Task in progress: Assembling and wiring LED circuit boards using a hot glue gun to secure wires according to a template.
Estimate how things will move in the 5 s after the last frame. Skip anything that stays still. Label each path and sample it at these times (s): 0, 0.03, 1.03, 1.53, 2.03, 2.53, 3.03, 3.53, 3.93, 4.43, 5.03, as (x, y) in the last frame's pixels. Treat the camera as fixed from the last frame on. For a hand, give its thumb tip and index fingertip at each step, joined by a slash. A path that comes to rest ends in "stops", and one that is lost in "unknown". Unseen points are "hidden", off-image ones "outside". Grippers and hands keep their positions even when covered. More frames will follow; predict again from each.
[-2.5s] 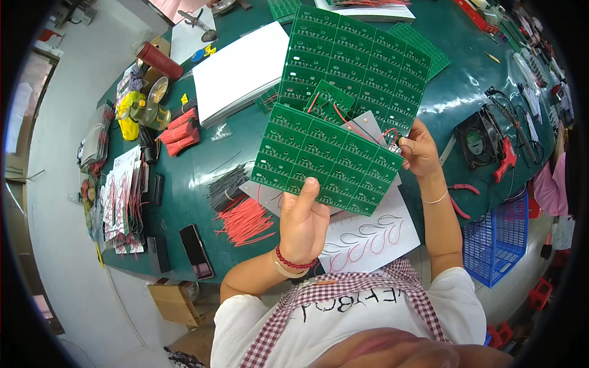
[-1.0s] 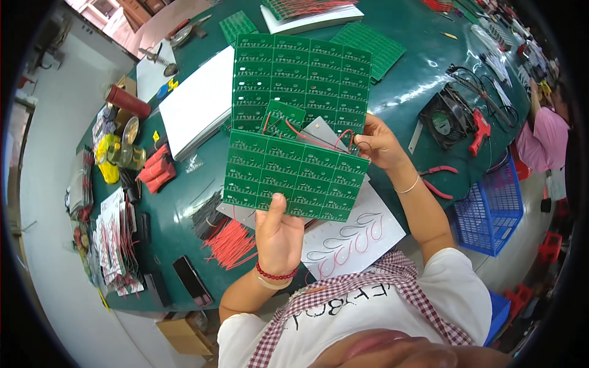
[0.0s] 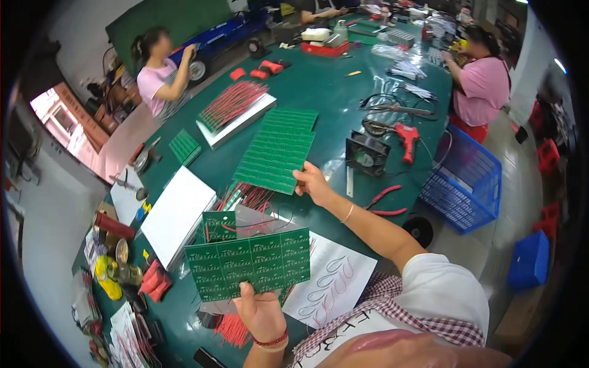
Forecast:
large green circuit board panel: (273, 158) (277, 156) (291, 131) stops
medium green circuit board panel: (249, 264) (249, 264) (272, 231) (339, 258) (360, 278) (362, 277) (363, 282) (363, 280) (382, 263) (466, 117) (480, 126)
small green circuit board with red wires: (219, 226) (219, 226) (244, 180) (334, 187) hidden hidden hidden hidden (299, 231) (215, 228) (212, 226)
grey LED sheet with looped wires: (256, 225) (256, 224) (237, 267) (276, 280) (277, 291) (279, 291) (274, 292) (273, 288) (271, 285) (250, 273) (248, 270)
left hand: (249, 283)/(240, 261) (248, 284)/(239, 262) (254, 252)/(249, 234) (316, 276)/(317, 245) (344, 294)/(350, 260) (346, 292)/(349, 257) (342, 298)/(343, 257) (342, 293)/(341, 251) (296, 280)/(315, 237) (221, 285)/(235, 240) (215, 283)/(225, 246)
right hand: (294, 170)/(293, 168) (294, 167)/(294, 165) (287, 121)/(288, 115) (357, 174)/(343, 151) (370, 209)/(363, 191) (363, 221)/(353, 209) (361, 214)/(362, 207) (359, 214)/(361, 207) (393, 195)/(391, 186) (487, 83)/(482, 82) (499, 92)/(496, 90)

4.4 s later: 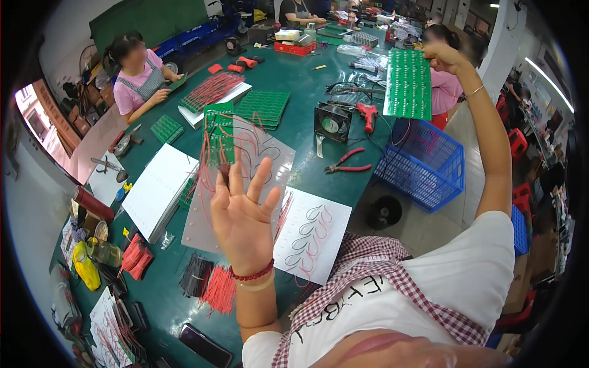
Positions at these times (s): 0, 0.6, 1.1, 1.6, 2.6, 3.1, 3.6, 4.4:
medium green circuit board panel: (408, 84) (423, 93) (425, 138) (407, 232) (388, 244) (387, 245) (364, 259) (354, 265)
small green circuit board with red wires: (219, 134) (216, 135) (224, 134) (225, 133) (239, 131) stops
grey LED sheet with looped wires: (244, 179) (242, 178) (244, 176) (254, 170) (273, 167) stops
right hand: (422, 55)/(418, 56) (436, 64)/(434, 63) (423, 95)/(420, 98) (407, 194)/(402, 200) (391, 244)/(381, 234) (388, 228)/(384, 239) (371, 256)/(372, 250) (374, 275)/(357, 262)

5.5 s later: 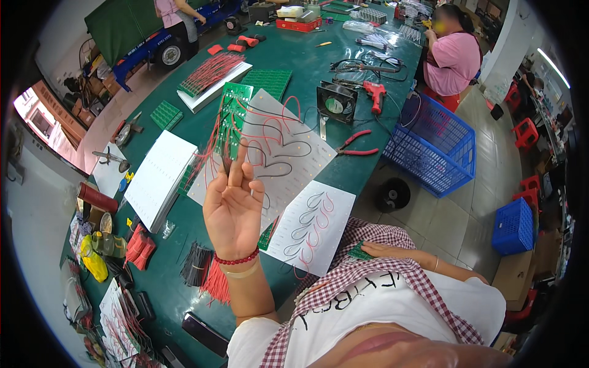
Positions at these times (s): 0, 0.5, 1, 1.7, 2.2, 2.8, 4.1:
medium green circuit board panel: (360, 251) (364, 249) (364, 249) (369, 243) (388, 238) (394, 233) (402, 231)
right hand: (381, 264)/(364, 249) (378, 271)/(356, 257) (368, 255)/(362, 242) (367, 241)/(368, 229) (379, 219)/(384, 224) (393, 220)/(382, 215) (395, 201)/(389, 205)

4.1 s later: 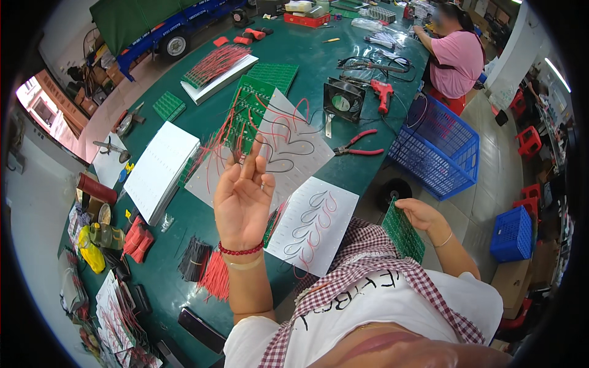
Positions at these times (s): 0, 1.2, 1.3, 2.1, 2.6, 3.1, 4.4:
small green circuit board with red wires: (247, 114) (261, 115) stops
grey LED sheet with looped wires: (267, 156) (260, 166) (261, 167) (263, 166) (267, 164) stops
left hand: (234, 166)/(240, 147) (249, 162)/(249, 147) (249, 162)/(249, 147) (251, 162)/(252, 147) (249, 162)/(253, 144) (246, 162)/(256, 146) (245, 161)/(259, 144)
right hand: (398, 203)/(391, 206) (401, 217)/(389, 214) (402, 218)/(389, 215) (401, 218)/(389, 214) (399, 216)/(390, 215) (399, 231)/(386, 226) (390, 217)/(390, 224)

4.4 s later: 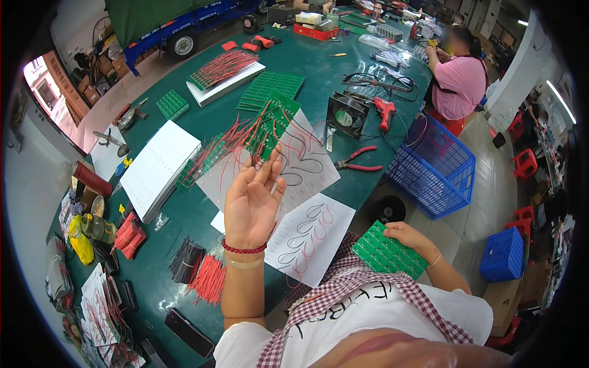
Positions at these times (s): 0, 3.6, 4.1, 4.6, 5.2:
medium green circuit board panel: (389, 252) hidden hidden hidden (290, 108)
small green circuit board with red wires: (271, 126) (255, 124) (264, 123) (269, 121) (232, 131)
grey LED sheet with looped wires: (271, 168) (253, 179) (262, 177) (259, 174) (233, 181)
left hand: (248, 167)/(264, 152) (247, 162)/(252, 155) (251, 158)/(257, 155) (258, 159)/(262, 147) (224, 164)/(228, 149)

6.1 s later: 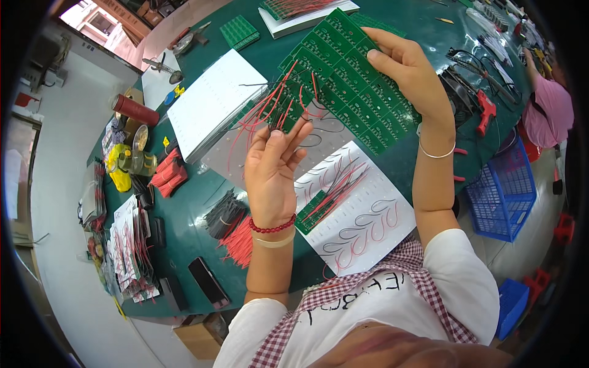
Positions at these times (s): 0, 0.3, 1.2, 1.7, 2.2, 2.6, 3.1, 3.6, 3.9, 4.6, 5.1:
medium green circuit board panel: (361, 81) (361, 81) (362, 81) (364, 81) (363, 79) (358, 90) (369, 90) (365, 91) (362, 87) (362, 88) (360, 82)
right hand: (370, 54)/(350, 36) (370, 54)/(350, 37) (372, 53)/(353, 35) (375, 54)/(355, 35) (371, 54)/(352, 35) (360, 64)/(358, 49) (348, 62)/(364, 59) (358, 40)/(366, 61) (348, 49)/(360, 61) (345, 53)/(354, 60) (352, 47)/(357, 58)

